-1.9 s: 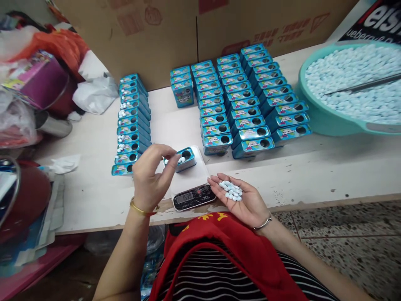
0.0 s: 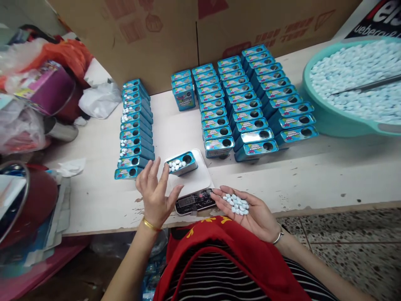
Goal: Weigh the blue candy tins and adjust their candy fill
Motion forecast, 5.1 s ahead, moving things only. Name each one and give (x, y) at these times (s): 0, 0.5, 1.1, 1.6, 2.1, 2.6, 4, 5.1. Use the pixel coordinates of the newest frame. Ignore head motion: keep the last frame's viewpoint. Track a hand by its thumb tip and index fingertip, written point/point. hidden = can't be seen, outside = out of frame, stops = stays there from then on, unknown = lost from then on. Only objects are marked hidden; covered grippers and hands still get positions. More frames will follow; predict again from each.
blue candy tin: (128, 174) (128, 174) (128, 174) (128, 174) (128, 174) (128, 174) (141, 173) (188, 168)
handful of pale blue candies: (237, 204) (239, 202) (240, 203) (239, 202) (235, 201) (235, 198) (235, 204) (247, 220)
left hand: (181, 183)/(173, 164) (188, 174)/(186, 154) (176, 184)/(175, 168) (187, 171)/(183, 159) (189, 163)/(188, 164) (191, 176)/(182, 151) (144, 182)/(142, 182) (238, 214)/(239, 209)
right hand: (232, 193)/(222, 188) (235, 191)/(224, 186) (236, 191)/(224, 186) (234, 190)/(224, 186) (231, 188)/(220, 184) (231, 187)/(221, 183) (229, 193)/(220, 188) (238, 203)/(236, 200)

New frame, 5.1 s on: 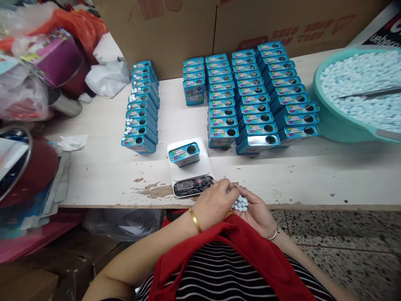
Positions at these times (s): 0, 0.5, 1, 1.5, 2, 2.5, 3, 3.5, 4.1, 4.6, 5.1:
handful of pale blue candies: (241, 203) (231, 194) (223, 180) (236, 195) (226, 184) (222, 179) (241, 199) (234, 192) (229, 186) (240, 197) (233, 194)
left hand: (232, 198)/(234, 194) (222, 189)/(225, 188) (203, 155)/(207, 149) (228, 193)/(231, 188) (218, 179)/(223, 180) (202, 154)/(206, 154) (235, 193)/(236, 190) (224, 182)/(226, 182) (211, 163)/(214, 160) (233, 190)/(233, 189) (225, 181)/(227, 178)
right hand: (234, 188)/(232, 185) (223, 181)/(220, 177) (221, 167)/(210, 162) (226, 177)/(214, 171) (217, 169)/(213, 164) (220, 166)/(213, 160) (230, 181)/(219, 173) (225, 178)/(223, 173) (228, 171)/(218, 166) (230, 177)/(216, 171) (226, 177)/(223, 173)

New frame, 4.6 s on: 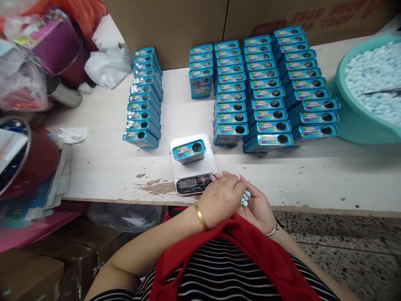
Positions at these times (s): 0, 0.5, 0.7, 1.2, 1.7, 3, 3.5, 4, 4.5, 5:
blue candy tin: (140, 139) (140, 139) (140, 139) (140, 139) (140, 139) (140, 139) (142, 136) (202, 149) (194, 150) (194, 150)
handful of pale blue candies: (246, 198) (238, 195) (234, 190) (244, 187) (251, 186) (251, 179) (241, 188) (242, 197) (250, 207) (242, 200)
left hand: (239, 191)/(239, 189) (232, 182)/(235, 180) (204, 154)/(208, 149) (190, 153)/(186, 129) (176, 142)/(176, 129) (189, 92)/(187, 77) (142, 144)/(142, 145) (204, 155)/(200, 148) (245, 201)/(246, 198) (233, 194)/(238, 193)
right hand: (236, 177)/(221, 170) (232, 177)/(229, 173) (231, 174)/(222, 169) (242, 171)/(233, 164) (250, 171)/(242, 163) (246, 166)/(241, 157) (237, 175)/(231, 167) (239, 179)/(228, 173) (240, 183)/(229, 177) (234, 181)/(232, 179)

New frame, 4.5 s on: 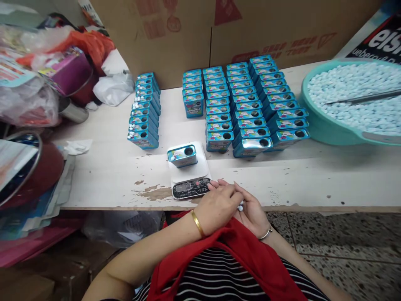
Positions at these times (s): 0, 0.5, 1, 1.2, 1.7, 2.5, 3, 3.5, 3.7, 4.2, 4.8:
handful of pale blue candies: (241, 205) (232, 198) (224, 187) (225, 185) (233, 192) (230, 195) (219, 192) (232, 187) stops
left hand: (236, 200)/(237, 198) (223, 193)/(228, 192) (187, 149)/(190, 149) (189, 151)/(192, 144) (223, 187)/(228, 181) (174, 162)/(173, 157) (199, 172)/(200, 157) (184, 163)/(183, 149) (182, 161)/(178, 140) (162, 148)/(161, 140) (177, 161)/(172, 140)
right hand: (231, 184)/(220, 178) (225, 182)/(222, 179) (221, 173)/(211, 169) (222, 172)/(213, 168) (229, 177)/(218, 169) (226, 181)/(217, 177) (217, 177)/(206, 175) (230, 174)/(221, 170) stops

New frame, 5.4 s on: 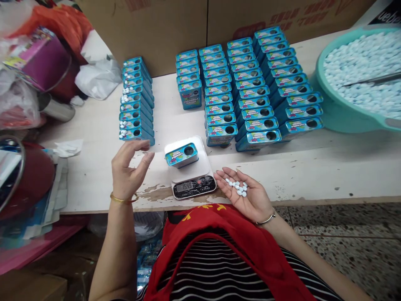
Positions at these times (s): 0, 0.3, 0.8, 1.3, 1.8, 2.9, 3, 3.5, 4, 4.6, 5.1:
blue candy tin: (182, 155) (182, 155) (175, 109) (186, 101) hidden hidden hidden hidden hidden hidden hidden
blue candy tin: (135, 135) (135, 135) (135, 135) (135, 135) (149, 142) (180, 155) stops
handful of pale blue candies: (238, 186) (238, 188) (236, 179) (237, 181) (237, 192) (238, 196) (237, 196) (222, 191) (185, 183) (225, 186) (235, 188)
left hand: (154, 154)/(152, 144) (158, 155)/(157, 145) (177, 118)/(177, 106) (157, 120)/(148, 111) (155, 146)/(152, 148) (140, 165)/(139, 158) (144, 165)/(143, 158) (165, 165)/(170, 152) (172, 162)/(174, 161) (144, 151)/(145, 145) (156, 154)/(155, 149)
right hand: (235, 173)/(226, 168) (234, 174)/(226, 168) (230, 167)/(224, 163) (230, 169)/(225, 163) (231, 178)/(224, 173) (233, 181)/(224, 178) (232, 181)/(223, 178) (215, 177)/(206, 176) (178, 170)/(167, 172) (220, 174)/(213, 171) (229, 177)/(223, 172)

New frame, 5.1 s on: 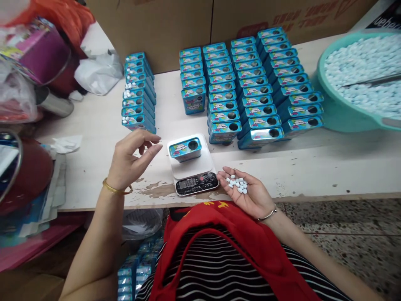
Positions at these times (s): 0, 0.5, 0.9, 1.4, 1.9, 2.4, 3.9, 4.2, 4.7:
handful of pale blue candies: (238, 184) (215, 175) (213, 168) (212, 168) (228, 175) (234, 190) (225, 177) (243, 196) (241, 196)
left hand: (162, 147)/(161, 143) (190, 159)/(184, 137) (183, 160)/(199, 152) (182, 162)/(193, 153) (188, 157)/(181, 142) (227, 190)/(232, 181) (205, 155)/(210, 150) (234, 192)/(236, 189) (232, 194)/(236, 193)
right hand: (233, 173)/(226, 168) (210, 163)/(203, 161) (206, 154)/(202, 150) (208, 156)/(205, 152) (225, 165)/(217, 160) (229, 176)/(223, 171) (222, 164)/(212, 159) (233, 179)/(228, 175) (232, 182)/(230, 179)

